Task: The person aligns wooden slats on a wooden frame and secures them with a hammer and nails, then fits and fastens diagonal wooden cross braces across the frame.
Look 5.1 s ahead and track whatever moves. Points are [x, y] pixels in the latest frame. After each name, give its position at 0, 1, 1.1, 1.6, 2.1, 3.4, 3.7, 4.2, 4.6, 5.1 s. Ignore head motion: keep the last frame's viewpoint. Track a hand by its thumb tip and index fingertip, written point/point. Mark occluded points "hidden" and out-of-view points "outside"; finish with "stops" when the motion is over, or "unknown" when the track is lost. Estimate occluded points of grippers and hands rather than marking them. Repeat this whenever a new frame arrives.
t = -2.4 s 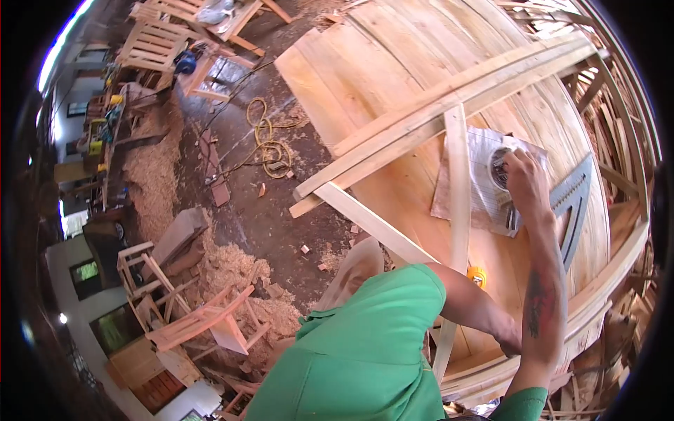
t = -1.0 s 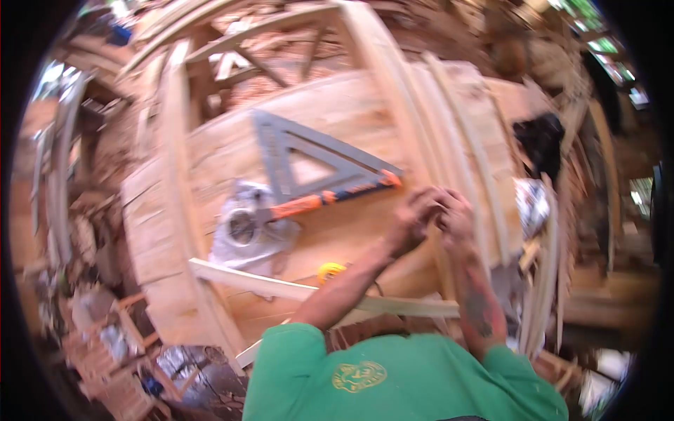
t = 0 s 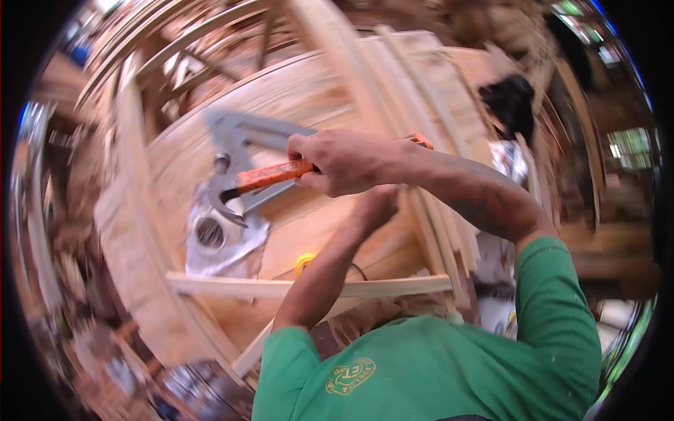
claw hammer with orange handle: [290, 171] [399, 252] [401, 253] [401, 252] [396, 257] [462, 233] [457, 221] [433, 215] [461, 217] [496, 231]
thin pale wooden brace slat: [339, 305] [370, 186] [371, 186] [375, 184] [375, 183] [384, 185] [391, 183] stops
small steel nail: hidden [399, 178] [399, 177] [401, 174] [401, 174] [404, 164] stops
left hand: [398, 187]/[403, 185] [399, 177]/[401, 171] [400, 176]/[402, 170] [402, 173]/[403, 169] [403, 172]/[403, 169] [406, 169]/[409, 163] [405, 170]/[408, 163] [407, 172]/[409, 164] [406, 173]/[408, 159] [399, 179]/[392, 150]
right hand: [308, 174]/[316, 160] [438, 239]/[420, 259] [438, 238]/[420, 258] [437, 238]/[418, 259] [433, 246]/[414, 267] [495, 234]/[469, 249] [491, 225]/[466, 235] [463, 223]/[447, 232] [489, 231]/[469, 235] [498, 238]/[468, 237]

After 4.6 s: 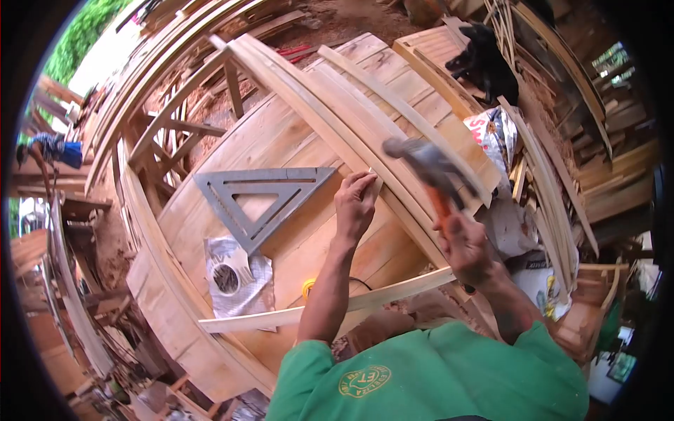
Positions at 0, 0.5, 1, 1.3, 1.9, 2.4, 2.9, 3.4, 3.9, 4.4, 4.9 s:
claw hammer with orange handle: [441, 206] [479, 211] [410, 199] [408, 205] [422, 210] [416, 208] [437, 297] [415, 279] [408, 260] [305, 237] [304, 245]
thin pale wooden brace slat: [375, 187] [374, 188] [356, 235] [353, 238] [354, 241] [355, 236] [324, 277] [324, 277] [324, 277] [324, 277] [317, 297]
left hand: [373, 183]/[370, 169] [369, 190]/[354, 166] [368, 189]/[352, 166] [371, 188]/[350, 157] [375, 195]/[346, 162] [376, 193]/[343, 158] [237, 261]/[233, 254] [224, 279]/[225, 276] [203, 291]/[203, 290] [308, 407]/[299, 405] [279, 400]/[280, 393]
right hand: [451, 218]/[438, 226] [470, 220]/[442, 228] [419, 211]/[416, 221] [422, 209]/[418, 224] [422, 215]/[422, 216] [424, 213]/[424, 234] [445, 297]/[439, 316] [425, 285]/[430, 300] [420, 269]/[427, 278] [313, 243]/[307, 227] [278, 389]/[275, 379]

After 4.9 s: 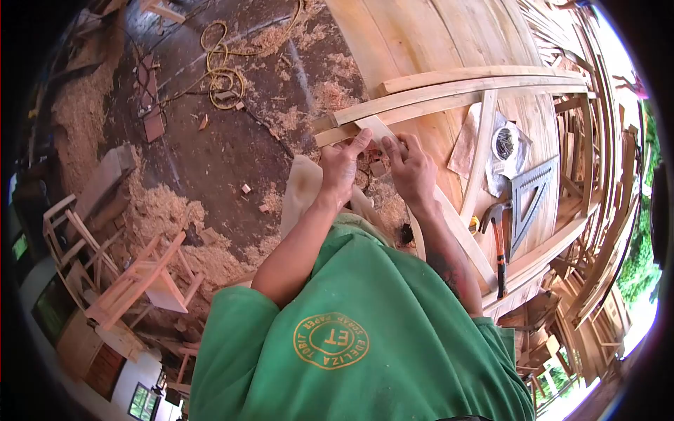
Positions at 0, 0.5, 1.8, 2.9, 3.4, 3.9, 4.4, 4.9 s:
small steel nail: hidden hidden hidden hidden hidden hidden [326, 179] [342, 136]
left hand: [369, 131]/[366, 127] [370, 130]/[360, 121] [373, 131]/[364, 125] [370, 125]/[360, 117] [370, 128]/[361, 119] [369, 131]/[360, 124] [339, 183]/[331, 152] [348, 138]/[348, 118]

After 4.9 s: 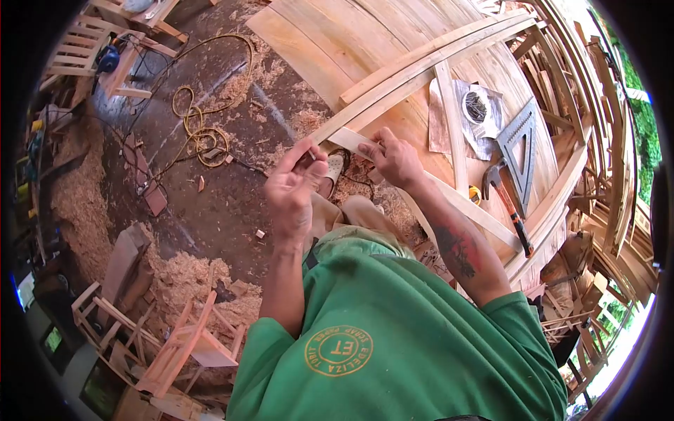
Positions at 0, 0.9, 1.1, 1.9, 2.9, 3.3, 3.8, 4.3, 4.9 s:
claw hammer with orange handle: [507, 202] [507, 202] [507, 202] [514, 205] [433, 202] [396, 181] [387, 174] [416, 189] [415, 188]
small steel nail: [313, 158] [332, 136] [333, 135] [338, 132] [341, 134] stops
left hand: [319, 157]/[313, 140] [339, 128]/[326, 110] [345, 133]/[338, 122] [349, 130]/[345, 119] [344, 130]/[338, 111] [343, 131]/[336, 110] [343, 132]/[336, 110] [344, 132]/[324, 106] [370, 141]/[362, 135]
right hand: [363, 143]/[375, 141] [366, 144]/[378, 140] [362, 152]/[367, 150] [512, 207]/[517, 204] [438, 213]/[418, 211] [399, 191]/[388, 195] [392, 185]/[386, 179] [423, 197]/[412, 200] [422, 194]/[411, 200]

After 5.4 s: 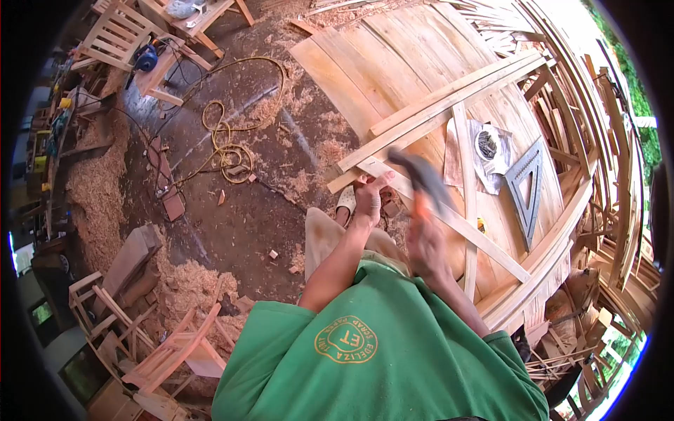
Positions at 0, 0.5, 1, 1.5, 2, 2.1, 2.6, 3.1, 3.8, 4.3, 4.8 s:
claw hammer with orange handle: [421, 207] [442, 219] [409, 201] [435, 204] [397, 203] [396, 191] [433, 219] [412, 189] [408, 190] [459, 212] [522, 309]
thin pale wooden brace slat: [453, 219] [431, 202] [454, 219] [462, 226] [454, 219] [454, 217] [436, 203] [457, 218] [457, 218] [442, 211] [455, 224]
left hand: [389, 170]/[383, 167] [391, 171]/[383, 167] [389, 171]/[383, 169] [391, 170]/[382, 163] [386, 170]/[382, 168] [385, 171]/[382, 169] [387, 170]/[380, 167] [391, 171]/[382, 164] [390, 168]/[382, 161] [387, 177]/[378, 165] [430, 207]/[438, 196]
right hand: [413, 217]/[420, 213] [441, 222]/[423, 217] [415, 205]/[406, 211] [435, 210]/[419, 219] [407, 210]/[397, 214] [399, 204]/[392, 211] [414, 207]/[407, 217] [409, 192]/[408, 200] [405, 187]/[407, 203] [466, 220]/[456, 236] [522, 312]/[516, 319]

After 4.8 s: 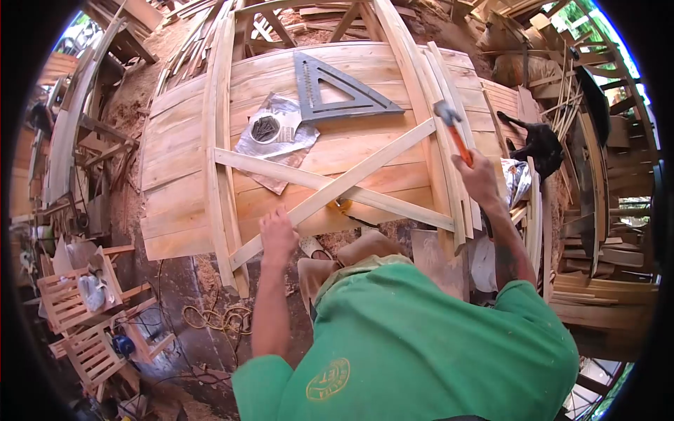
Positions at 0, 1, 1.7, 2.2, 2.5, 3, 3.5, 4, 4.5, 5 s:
claw hammer with orange handle: [461, 145] [478, 150] [481, 159] stops
thin pale wooden brace slat: [337, 187] [344, 182] [335, 189] [328, 195] [324, 195] [345, 185] [346, 147] [322, 188] [338, 187] [337, 186]
long wooden frame: [217, 155] [217, 155] [216, 156] [219, 156] [217, 151] [202, 144] [168, 110] [202, 142] [217, 154] [216, 154]
left hand: [290, 224]/[284, 212] [293, 228]/[282, 208] [244, 266]/[212, 251] [240, 270]/[216, 254] [233, 268]/[228, 257] [213, 270]/[214, 268] [150, 297]/[133, 253] [196, 274]/[206, 261] [224, 270]/[231, 260] [223, 270]/[230, 261]
right hand: [454, 156]/[462, 163] [477, 153]/[484, 151] [441, 240]/[457, 224] [444, 232]/[452, 217] [442, 227]/[439, 216] [479, 233]/[482, 225] [547, 208]/[550, 193] [485, 221]/[474, 226] [465, 234]/[456, 234] [461, 235]/[452, 234]

